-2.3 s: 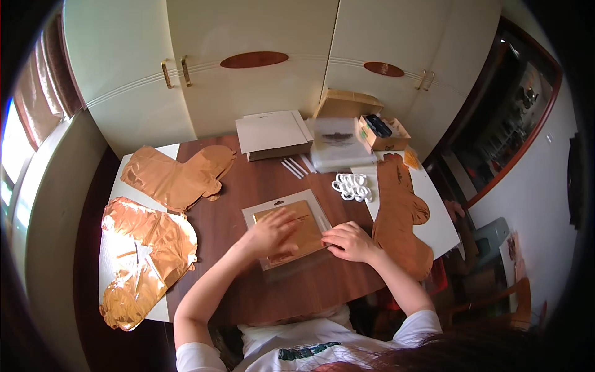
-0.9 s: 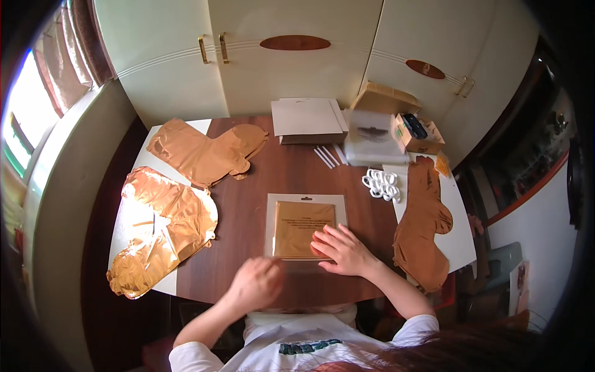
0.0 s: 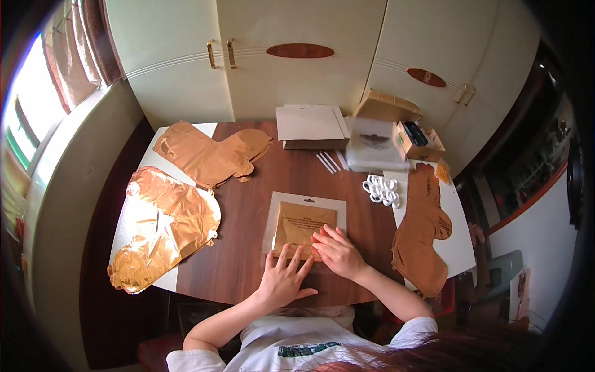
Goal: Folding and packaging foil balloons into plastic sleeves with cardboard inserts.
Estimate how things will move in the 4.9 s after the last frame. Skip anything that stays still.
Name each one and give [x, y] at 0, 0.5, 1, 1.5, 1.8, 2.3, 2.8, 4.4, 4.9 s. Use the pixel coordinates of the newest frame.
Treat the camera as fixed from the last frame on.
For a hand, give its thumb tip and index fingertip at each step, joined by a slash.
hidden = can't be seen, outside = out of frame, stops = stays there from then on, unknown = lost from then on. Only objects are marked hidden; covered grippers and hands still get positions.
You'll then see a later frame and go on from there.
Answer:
folded gold foil balloon: [304, 232] [302, 232] [303, 230] [301, 232] [293, 250] [295, 255] [296, 254] [301, 266] [300, 266]
clear plastic sleeve with cardboard insert: [305, 228] [303, 229] [299, 227] [299, 228] [299, 225] [301, 224] [302, 221] [301, 206] [301, 206]
left hand: [316, 290]/[311, 257] [308, 286]/[292, 254] [289, 267]/[283, 244] [278, 255]/[282, 243] [270, 275]/[275, 262] [265, 263]/[261, 246] [264, 248]/[266, 231] [276, 283]/[275, 268] [265, 267]/[268, 251]
right hand: [321, 252]/[314, 245] [316, 257]/[318, 227] [315, 242]/[322, 205] [314, 242]/[321, 205] [313, 242]/[319, 208] [306, 256]/[303, 228] [305, 255]/[301, 228] [294, 265]/[288, 241] [292, 265]/[286, 240]

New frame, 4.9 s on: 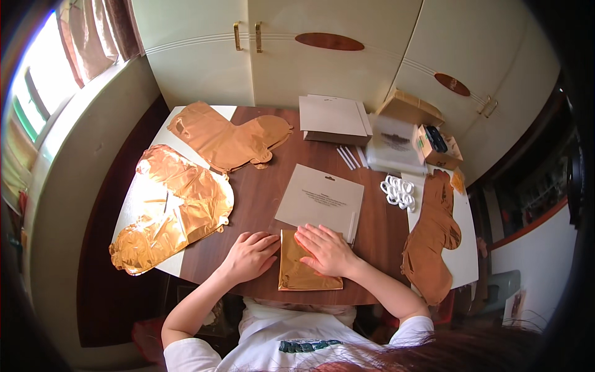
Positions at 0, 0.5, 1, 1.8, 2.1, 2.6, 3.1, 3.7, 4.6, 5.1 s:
folded gold foil balloon: [310, 260] [311, 261] [311, 261] [311, 260] [310, 261] [311, 261] [310, 259] [306, 255] [306, 245] [308, 227]
left hand: [274, 258]/[279, 242] [275, 262]/[281, 245] [274, 255]/[279, 236] [279, 251]/[282, 234] [287, 261]/[289, 240] [289, 273]/[287, 234] [288, 279]/[286, 233] [288, 270]/[284, 234] [297, 272]/[299, 247] [297, 253]/[294, 235]
right hand: [302, 259]/[298, 233] [295, 259]/[294, 230] [291, 261]/[292, 229] [291, 265]/[289, 228] [290, 267]/[291, 225] [299, 270]/[305, 228] [316, 271]/[324, 230] [309, 268]/[308, 233] [318, 230]/[316, 224] [317, 232]/[316, 228]

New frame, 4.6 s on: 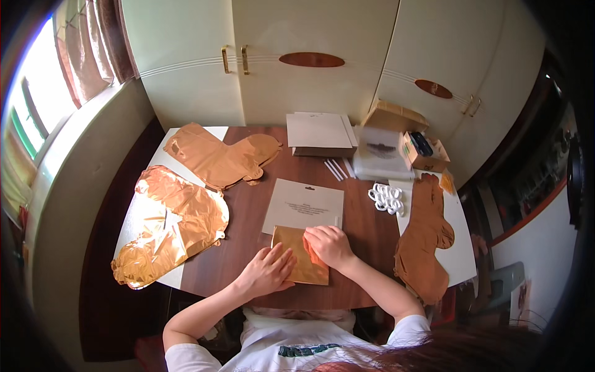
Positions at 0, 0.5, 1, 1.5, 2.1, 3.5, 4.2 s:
folded gold foil balloon: [299, 255] [301, 237] [295, 234] [289, 227] [294, 222] [302, 222] [300, 231]
clear plastic sleeve with cardboard insert: [305, 210] [301, 216] [299, 217] [297, 220] [300, 221] [306, 220] [306, 229]
left hand: [293, 281]/[293, 257] [292, 262]/[288, 246] [298, 260]/[305, 249] [290, 251]/[290, 240] [285, 251]/[288, 238] [273, 246]/[276, 238] [275, 260]/[280, 253]
right hand: [311, 240]/[308, 234] [309, 241]/[308, 237] [308, 236]/[305, 233] [304, 240]/[303, 237] [306, 241]/[304, 239] [309, 250]/[307, 245] [316, 261]/[314, 258]

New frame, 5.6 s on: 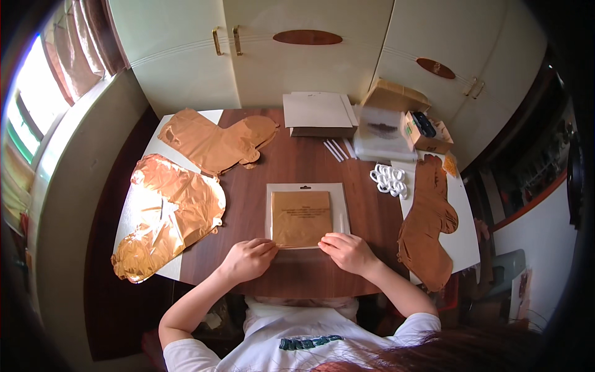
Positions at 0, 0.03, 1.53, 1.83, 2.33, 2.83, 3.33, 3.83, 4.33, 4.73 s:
folded gold foil balloon: [301, 219] [302, 220] [299, 242] [298, 251] [298, 259] stops
clear plastic sleeve with cardboard insert: [307, 218] [308, 218] [304, 238] [303, 248] [302, 257] stops
left hand: [266, 254]/[275, 246] [265, 254]/[274, 246] [263, 291]/[269, 281] [263, 301]/[265, 289] [263, 297]/[264, 294] [260, 293]/[261, 293] [262, 289]/[260, 290] [263, 286]/[259, 291] [317, 308]/[325, 288] [293, 307]/[290, 277]
right hand: [328, 249]/[322, 245] [328, 250]/[322, 245] [443, 243]/[438, 244] [353, 297]/[358, 270] [342, 300]/[347, 280] [348, 286]/[350, 284] [347, 286]/[351, 286] [347, 281]/[353, 288] [347, 283]/[346, 281] [342, 285]/[341, 281]

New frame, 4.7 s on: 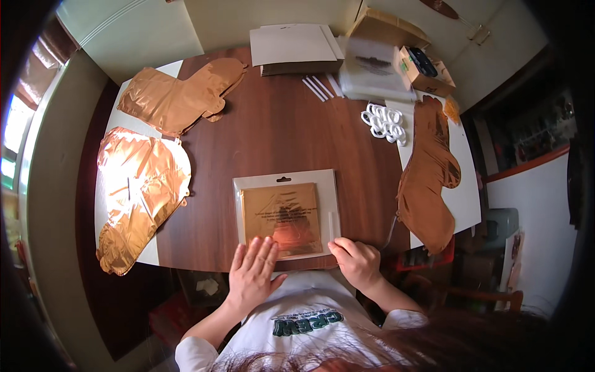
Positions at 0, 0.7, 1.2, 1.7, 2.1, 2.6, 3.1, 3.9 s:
folded gold foil balloon: [282, 220] [280, 227] [286, 239] [277, 277] [278, 282] [276, 267] [278, 190] [275, 177]
clear plastic sleeve with cardboard insert: [286, 216] [286, 223] [291, 235] [284, 271] [283, 276] [281, 262] [283, 188] [281, 174]
left hand: [283, 276]/[275, 245] [272, 279]/[261, 249] [246, 267]/[251, 268] [251, 297]/[249, 294] [251, 303]/[250, 298] [246, 284]/[245, 282] [239, 201]/[238, 199] [236, 187]/[234, 180]
right hand: [335, 249]/[333, 245] [335, 259]/[325, 252] [331, 264]/[335, 265] [333, 289]/[339, 286] [332, 293]/[338, 290] [334, 280]/[340, 275] [375, 275]/[371, 274] outside

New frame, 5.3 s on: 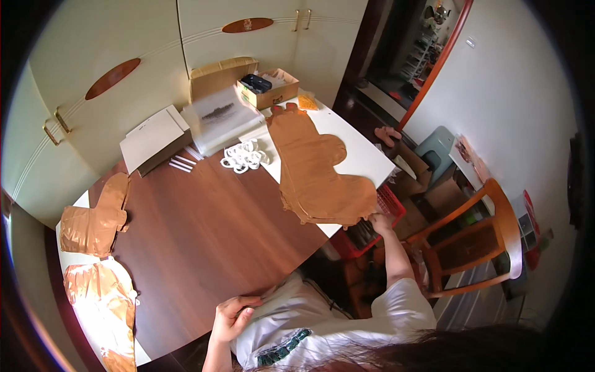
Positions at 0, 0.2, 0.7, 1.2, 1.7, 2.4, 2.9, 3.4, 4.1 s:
unfolded gold foil balloon: [104, 307] [104, 307] [104, 307] [104, 307] [104, 307] [104, 313] [103, 310] [52, 314] [120, 221]
left hand: [251, 307]/[255, 301] [248, 311]/[250, 303] [273, 320]/[271, 315] [215, 366]/[206, 360] [181, 355]/[188, 350] [137, 303]/[121, 292] [100, 304]/[99, 303] unknown
right hand: [370, 215]/[372, 218] [372, 210]/[376, 208] [266, 324]/[267, 327] [272, 357]/[150, 345] [157, 307]/[156, 315] [145, 289]/[129, 281] [142, 290]/[124, 275] [140, 293]/[123, 272] [210, 319]/[177, 303]

